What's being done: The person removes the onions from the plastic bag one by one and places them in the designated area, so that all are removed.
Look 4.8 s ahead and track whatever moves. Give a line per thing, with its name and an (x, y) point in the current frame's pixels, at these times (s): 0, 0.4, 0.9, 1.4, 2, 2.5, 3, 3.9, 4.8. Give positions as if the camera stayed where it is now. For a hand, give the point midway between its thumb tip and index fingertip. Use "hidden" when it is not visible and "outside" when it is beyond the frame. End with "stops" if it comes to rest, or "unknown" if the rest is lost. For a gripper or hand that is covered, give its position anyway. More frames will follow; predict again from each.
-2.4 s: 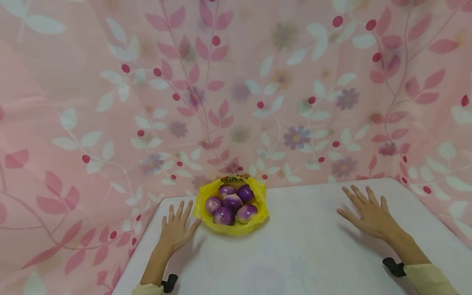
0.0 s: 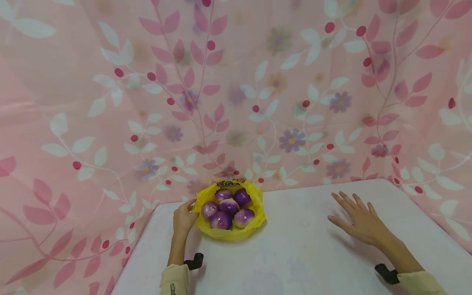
right hand: (332, 206) (326, 205) (314, 204) (293, 203) (270, 204) (254, 207) (245, 210) (241, 215) (240, 217)

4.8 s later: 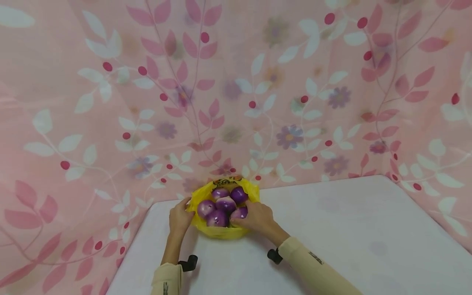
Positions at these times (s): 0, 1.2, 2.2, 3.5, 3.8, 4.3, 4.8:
purple and white onion: (240, 216) (253, 202) (285, 195) (300, 193) stops
right hand: (237, 216) (251, 202) (284, 195) (300, 192) (302, 191) (298, 191) (279, 194)

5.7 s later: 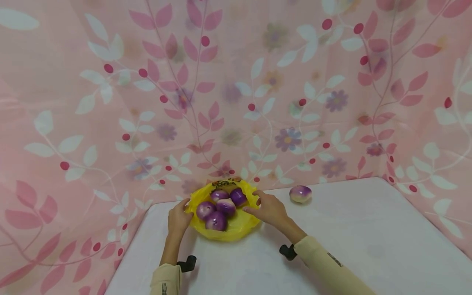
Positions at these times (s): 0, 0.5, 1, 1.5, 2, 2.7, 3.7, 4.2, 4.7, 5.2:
purple and white onion: (216, 222) (216, 222) (216, 222) (216, 222) (215, 222) (215, 223) (223, 220) (232, 216) (243, 212) (260, 209)
right hand: (248, 203) (237, 209) (224, 218) (218, 222) (213, 223) (211, 225) (217, 220) (226, 218) (239, 214) (256, 209)

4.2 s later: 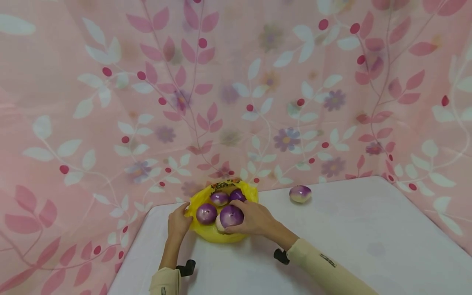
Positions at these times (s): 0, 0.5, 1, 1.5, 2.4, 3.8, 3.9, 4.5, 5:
purple and white onion: (232, 217) (243, 213) (260, 209) (276, 204) (304, 196) (325, 189) (324, 189) stops
right hand: (226, 219) (238, 215) (255, 210) (271, 205) (300, 197) (322, 187) stops

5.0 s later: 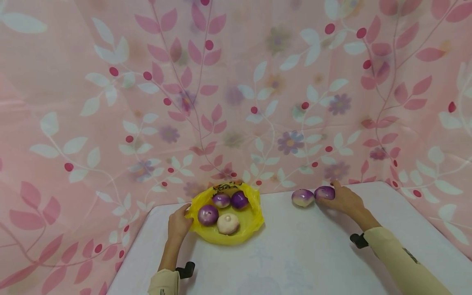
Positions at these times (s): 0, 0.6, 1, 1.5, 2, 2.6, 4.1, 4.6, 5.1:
right hand: (325, 193) (324, 190) (315, 189) (294, 195) (273, 201) (254, 207) (230, 218) (228, 225) (227, 227)

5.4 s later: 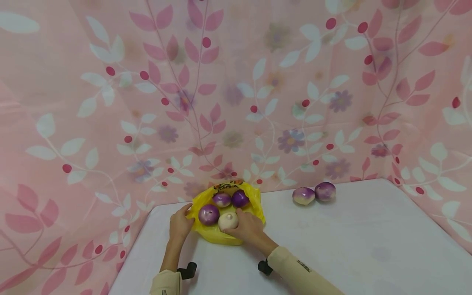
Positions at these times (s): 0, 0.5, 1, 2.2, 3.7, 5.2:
purple onion with white underside: (228, 222) (231, 219) (237, 212) (269, 214) (327, 192) (351, 188)
right hand: (227, 226) (229, 223) (236, 215) (268, 216) (328, 191) (353, 186)

